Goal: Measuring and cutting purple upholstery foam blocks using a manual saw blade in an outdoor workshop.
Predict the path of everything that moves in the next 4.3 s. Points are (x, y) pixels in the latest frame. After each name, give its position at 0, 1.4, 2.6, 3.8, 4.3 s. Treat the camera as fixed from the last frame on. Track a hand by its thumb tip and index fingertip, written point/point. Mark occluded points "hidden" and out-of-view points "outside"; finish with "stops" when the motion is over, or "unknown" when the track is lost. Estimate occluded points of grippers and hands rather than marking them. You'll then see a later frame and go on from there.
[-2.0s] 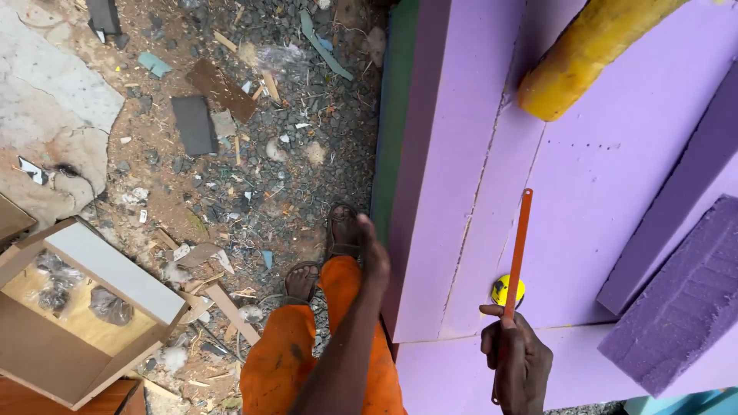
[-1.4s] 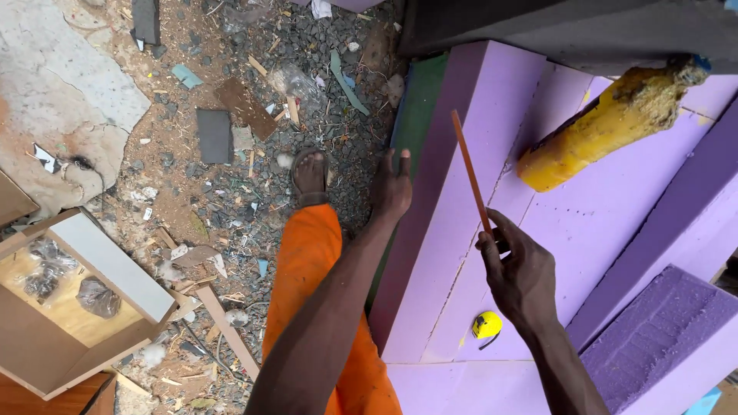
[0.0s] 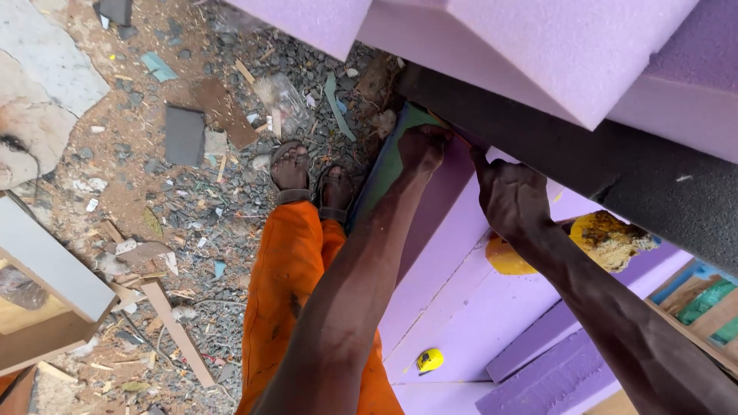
orange hacksaw blade: (467, 138) (496, 183) (482, 169) (474, 188) (472, 181)
long thin purple foam strip: hidden hidden (469, 147) (438, 159) (462, 165)
left hand: (445, 136)/(451, 138) (436, 135)/(443, 131) (459, 149)/(456, 156) (422, 146)/(424, 160) (431, 166)/(439, 153)
right hand: (496, 179)/(475, 159) (527, 210)/(518, 193) (498, 182)/(499, 187) (496, 217)/(500, 224) (489, 196)/(487, 197)

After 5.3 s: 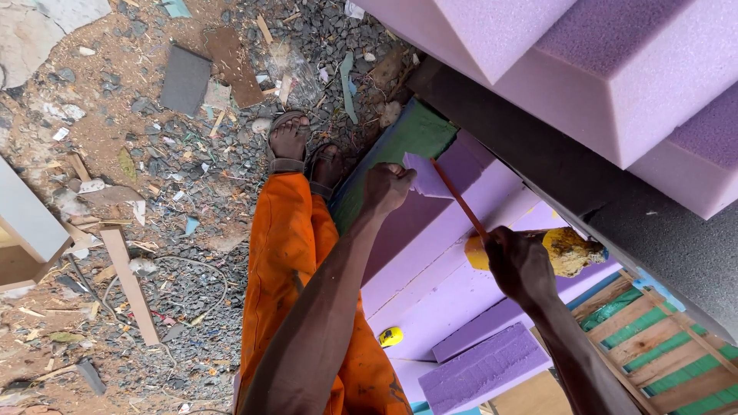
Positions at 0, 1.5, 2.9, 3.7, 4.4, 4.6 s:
orange hacksaw blade: (467, 210) (451, 222) (434, 241) (423, 210) (437, 241) (424, 217)
long thin purple foam strip: (428, 176) (403, 189) (376, 205) (369, 211) stops
left hand: (409, 172)/(404, 186) (376, 179)/(369, 199) (341, 196)/(340, 210) (332, 210)/(336, 222) (333, 204)/(338, 212) (334, 204)/(337, 215)
right hand: (485, 239)/(489, 250) (472, 255)/(474, 267) (450, 270)/(453, 274) (436, 228)/(441, 233) (460, 273)/(469, 281) (443, 241)/(448, 245)

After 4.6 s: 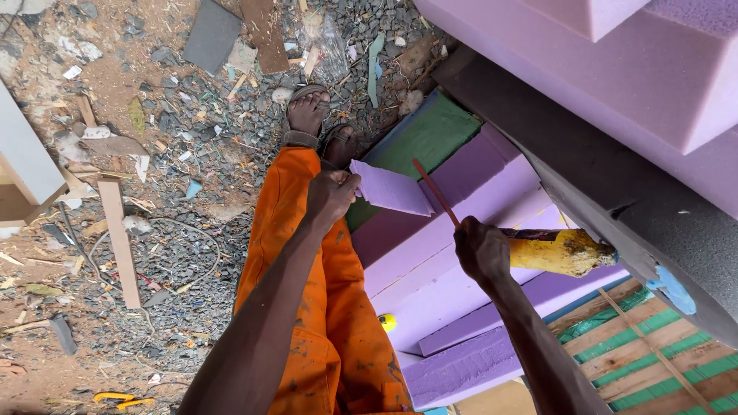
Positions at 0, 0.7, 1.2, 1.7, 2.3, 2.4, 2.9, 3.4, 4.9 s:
orange hacksaw blade: (444, 205) (445, 241) (443, 226) (439, 230) (431, 255) (434, 245) (439, 240) (431, 203) (418, 214)
long thin purple foam strip: (391, 189) (461, 166) (459, 167) (449, 164) (437, 160) (421, 161) (422, 169) (401, 168) (370, 196)
left hand: (357, 181)/(359, 193) (443, 217)/(435, 213) (438, 210)/(433, 214) (430, 209)/(430, 210) (417, 209)/(415, 211) (412, 211)/(410, 213) (434, 207)/(416, 209) (411, 191)/(402, 201) (379, 208)/(370, 218)
right hand: (460, 230)/(463, 236) (441, 255)/(442, 270) (442, 237)/(439, 248) (437, 235)/(421, 262) (429, 294)/(422, 306) (435, 269)/(429, 283) (443, 259)/(441, 273) (441, 225)/(438, 241) (424, 238)/(429, 251)

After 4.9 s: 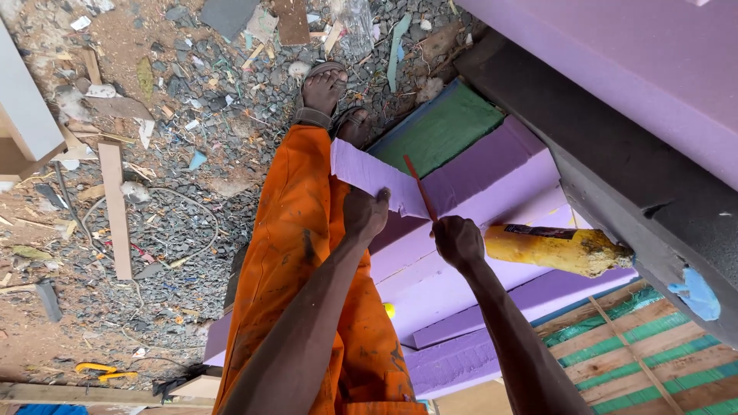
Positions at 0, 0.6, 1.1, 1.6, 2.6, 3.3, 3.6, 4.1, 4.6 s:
orange hacksaw blade: (427, 201) (420, 204) (412, 204) (409, 206) (394, 215) (389, 233) (390, 232) (386, 238) (385, 244)
long thin purple foam strip: (378, 179) (369, 180) (359, 180) (352, 177) (342, 187) (331, 186) (321, 193) (315, 197) (304, 196)
left hand: (387, 192)/(377, 202) (375, 196)/(364, 207) (360, 191)/(354, 207) (350, 192)/(342, 205) (331, 197)/(325, 205) (317, 199)/(313, 215) (306, 206)/(304, 222) (297, 208)/(295, 219) (285, 212)/(284, 224)
right hand: (432, 226)/(434, 239) (428, 231)/(428, 252) (421, 230)/(421, 245) (417, 227)/(420, 245) (406, 239)/(408, 259) (401, 265)/(401, 286) (400, 259)/(401, 272) (398, 269)/(400, 285) (398, 272)/(398, 288)

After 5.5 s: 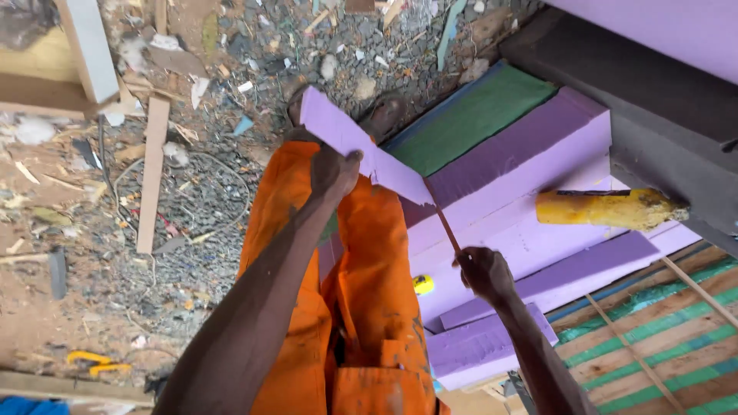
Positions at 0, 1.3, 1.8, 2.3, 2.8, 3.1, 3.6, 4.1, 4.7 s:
orange hacksaw blade: (445, 225) (426, 206) (427, 212) (471, 177) (488, 169) (437, 199) (424, 199) (432, 214) (429, 234)
long thin purple foam strip: (363, 150) (336, 167) (281, 146) (195, 28) stops
left hand: (363, 155)/(342, 155) (323, 170)/(318, 187) (279, 146)/(277, 159) (380, 163)/(382, 166) (416, 187)/(412, 173) (405, 192)/(405, 188) (409, 193)/(411, 194) (410, 193)/(409, 195) (403, 189)/(406, 190)
right hand: (458, 259)/(454, 270) (433, 226)/(431, 241) (437, 237)/(432, 249) (475, 213)/(465, 226) (495, 204)/(487, 219) (446, 217)/(443, 219) (435, 214)/(439, 224) (439, 229)/(444, 247) (436, 253)/(437, 272)

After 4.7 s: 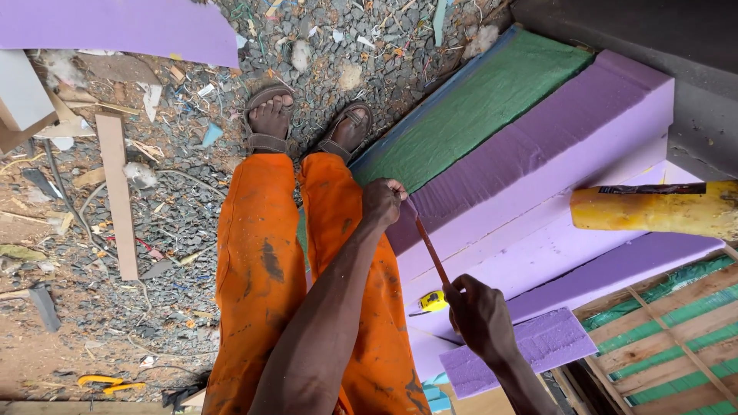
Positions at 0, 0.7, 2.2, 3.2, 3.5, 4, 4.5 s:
orange hacksaw blade: (436, 259) (412, 227) (436, 288) (420, 273) (410, 243) (406, 245) (400, 248)
small purple foam sliver: (408, 207) (399, 206) (406, 207) (391, 208) (391, 208) (382, 210) (374, 211)
left hand: (401, 194)/(406, 195) (397, 194)/(397, 194) (402, 194)/(391, 197) (385, 202)/(374, 216) (382, 204)/(375, 217) (374, 205)/(367, 214) (361, 202)/(357, 212)
right hand: (446, 285)/(449, 308) (420, 257)/(422, 269) (442, 309)/(435, 311) (424, 291)/(421, 311) (412, 268)/(412, 280) (410, 270)/(405, 280) (405, 275)/(400, 287)

